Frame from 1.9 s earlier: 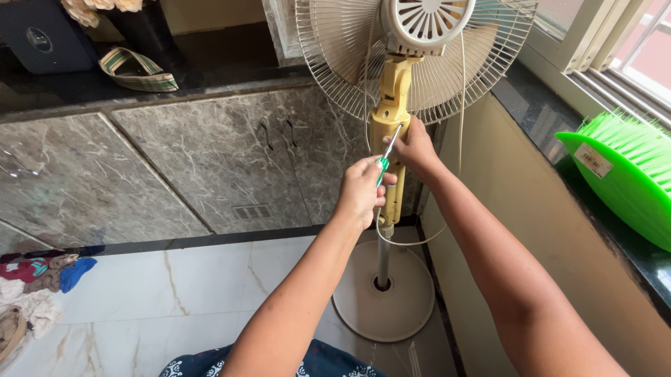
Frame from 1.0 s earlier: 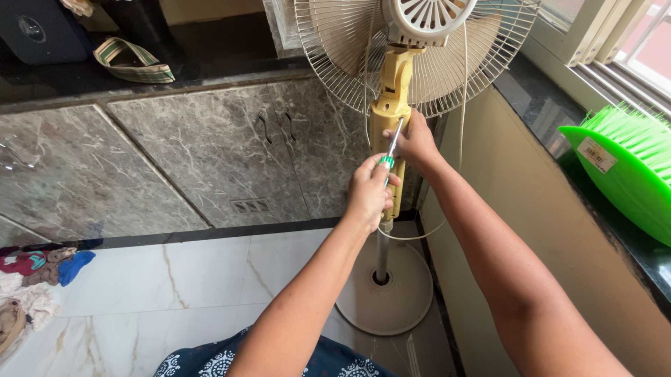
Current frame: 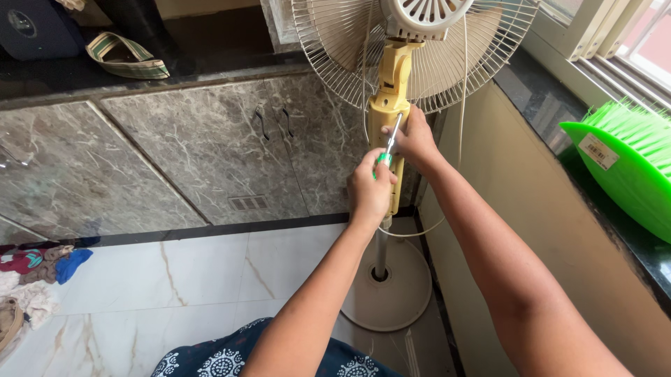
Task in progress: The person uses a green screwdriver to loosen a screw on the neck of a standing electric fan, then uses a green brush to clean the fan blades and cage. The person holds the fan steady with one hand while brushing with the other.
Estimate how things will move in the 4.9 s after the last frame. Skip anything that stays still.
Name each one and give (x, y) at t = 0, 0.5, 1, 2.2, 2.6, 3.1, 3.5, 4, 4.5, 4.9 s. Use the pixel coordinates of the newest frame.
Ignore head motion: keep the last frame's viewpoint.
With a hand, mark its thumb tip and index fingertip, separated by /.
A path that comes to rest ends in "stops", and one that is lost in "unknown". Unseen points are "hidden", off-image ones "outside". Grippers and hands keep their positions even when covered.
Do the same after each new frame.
green-handled screwdriver: (386, 156) (389, 155) (384, 151) (383, 148) (384, 139) (376, 149) (381, 160) (398, 156) (385, 157) (394, 162)
left hand: (384, 161)/(386, 149) (395, 165)/(390, 149) (378, 144)/(397, 145) (381, 149)/(398, 157) (373, 170)/(376, 141) (374, 159)/(367, 165) (369, 165)/(395, 168) (388, 195)/(397, 163) (383, 182)/(370, 159) (390, 172)/(408, 171)
right hand: (384, 129)/(402, 108) (383, 129)/(400, 107) (398, 139)/(408, 120) (395, 127)/(412, 108) (393, 124)/(398, 120) (383, 144)/(402, 109) (380, 132)/(408, 107) (388, 134)/(389, 125) (393, 132)/(407, 98) (384, 138)/(413, 93)

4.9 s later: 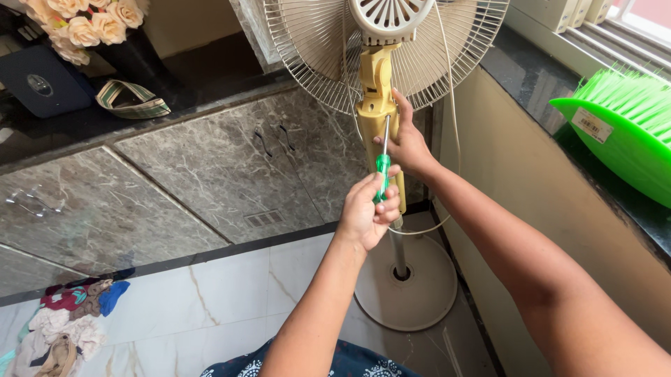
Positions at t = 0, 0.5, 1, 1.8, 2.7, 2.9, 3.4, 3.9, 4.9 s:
green-handled screwdriver: (383, 162) (382, 159) (378, 153) (381, 158) (364, 155) (366, 161) (372, 160) (371, 158) (380, 162)
left hand: (379, 173)/(399, 170) (395, 176)/(370, 146) (373, 177)/(364, 148) (375, 161)/(401, 162) (364, 160)/(358, 170) (357, 161)/(373, 170) (370, 163)/(358, 156) (366, 186)/(371, 149) (370, 166)/(383, 162)
right hand: (375, 140)/(396, 91) (382, 139)/(381, 129) (384, 128)/(409, 83) (374, 139)/(392, 113) (379, 137)/(399, 103) (378, 139)/(394, 106) (382, 138)/(369, 122) (385, 141)/(391, 116) (386, 136)/(397, 114)

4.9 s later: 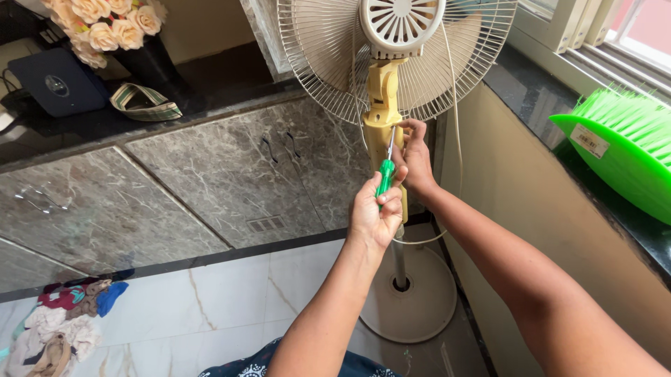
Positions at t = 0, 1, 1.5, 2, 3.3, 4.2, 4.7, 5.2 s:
left hand: (377, 172)/(390, 168) (381, 185)/(386, 158) (375, 160)/(389, 158) (375, 165)/(388, 165) (382, 172)/(376, 165) (375, 164)/(388, 171) (379, 173)/(371, 164) (374, 176)/(364, 163)
right hand: (393, 143)/(405, 123) (392, 141)/(414, 124) (387, 142)/(411, 122) (402, 122)/(408, 131) (385, 127)/(387, 149) stops

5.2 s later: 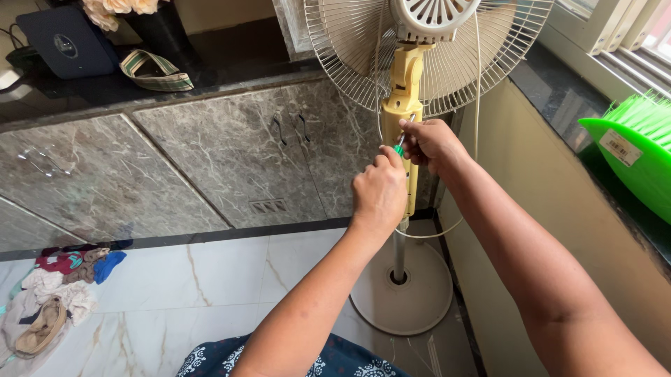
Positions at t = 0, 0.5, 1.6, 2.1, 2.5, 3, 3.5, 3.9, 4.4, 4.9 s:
left hand: (391, 168)/(382, 154) (394, 166)/(392, 167) (400, 154)/(408, 158) (396, 156)/(404, 159) (391, 162)/(377, 152) (397, 163)/(390, 163) (400, 158)/(404, 164) (404, 154)/(392, 153) (395, 163)/(382, 153) (392, 165)/(389, 152)

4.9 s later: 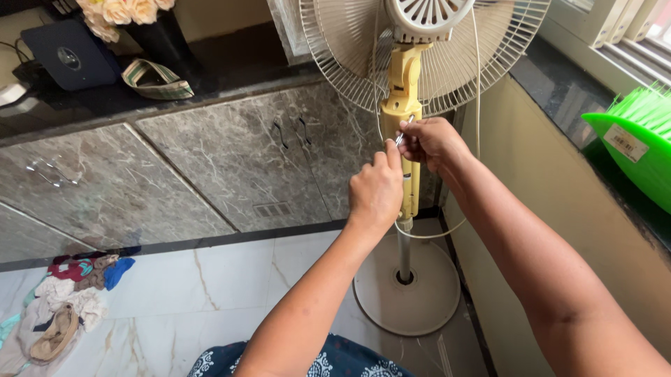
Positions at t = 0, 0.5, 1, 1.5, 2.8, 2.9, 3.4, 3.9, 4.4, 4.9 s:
green-handled screwdriver: (397, 143) (401, 153) (399, 152) (410, 153) (422, 160) (446, 166) (649, 64) outside (516, 48) (441, 26)
green hand brush: (642, 152) (642, 152) (642, 152) (642, 152) (642, 152) (642, 152) (642, 152) (642, 152) (642, 152) (605, 135)
left hand: (392, 164)/(389, 151) (395, 169)/(385, 164) (394, 162)/(396, 159) (399, 163)/(402, 155) (390, 174)/(407, 179) (405, 182)/(419, 189) (572, 100)/(567, 82) (617, 130)/(592, 63) (532, 109)/(493, 84) (386, 145)/(343, 117)
right hand: (405, 124)/(404, 136) (407, 124)/(400, 135) (406, 124)/(399, 135) (405, 125)/(399, 135) (397, 135)/(397, 146) (417, 141)/(432, 155) (617, 70)/(606, 67) (584, 66)/(609, 77) (528, 121)/(574, 113) (653, 214)/(655, 198)

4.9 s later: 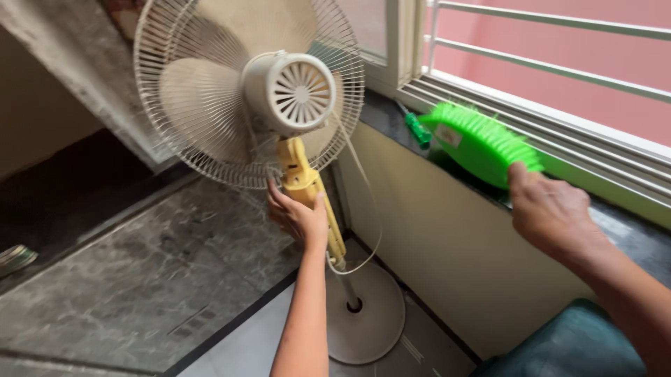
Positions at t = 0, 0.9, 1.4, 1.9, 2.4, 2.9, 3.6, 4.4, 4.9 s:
green hand brush: (482, 150) (369, 72) (310, 177) (256, 172) (274, 180) (234, 93) (271, 137) (191, 151) (222, 129)
left hand: (320, 198)/(273, 188) (338, 198)/(298, 187) (335, 247)/(337, 239) (310, 221)/(312, 213) (295, 234)/(287, 225) (265, 168)/(261, 158) (289, 202)/(288, 199) (247, 204)/(246, 199) (261, 195)/(260, 190)
right hand: (526, 188)/(521, 177) (413, 150)/(422, 119) (371, 207)/(362, 179) (356, 291)/(362, 290) outside outside outside/(485, 286) (340, 173)/(322, 117) (338, 171)/(317, 114)

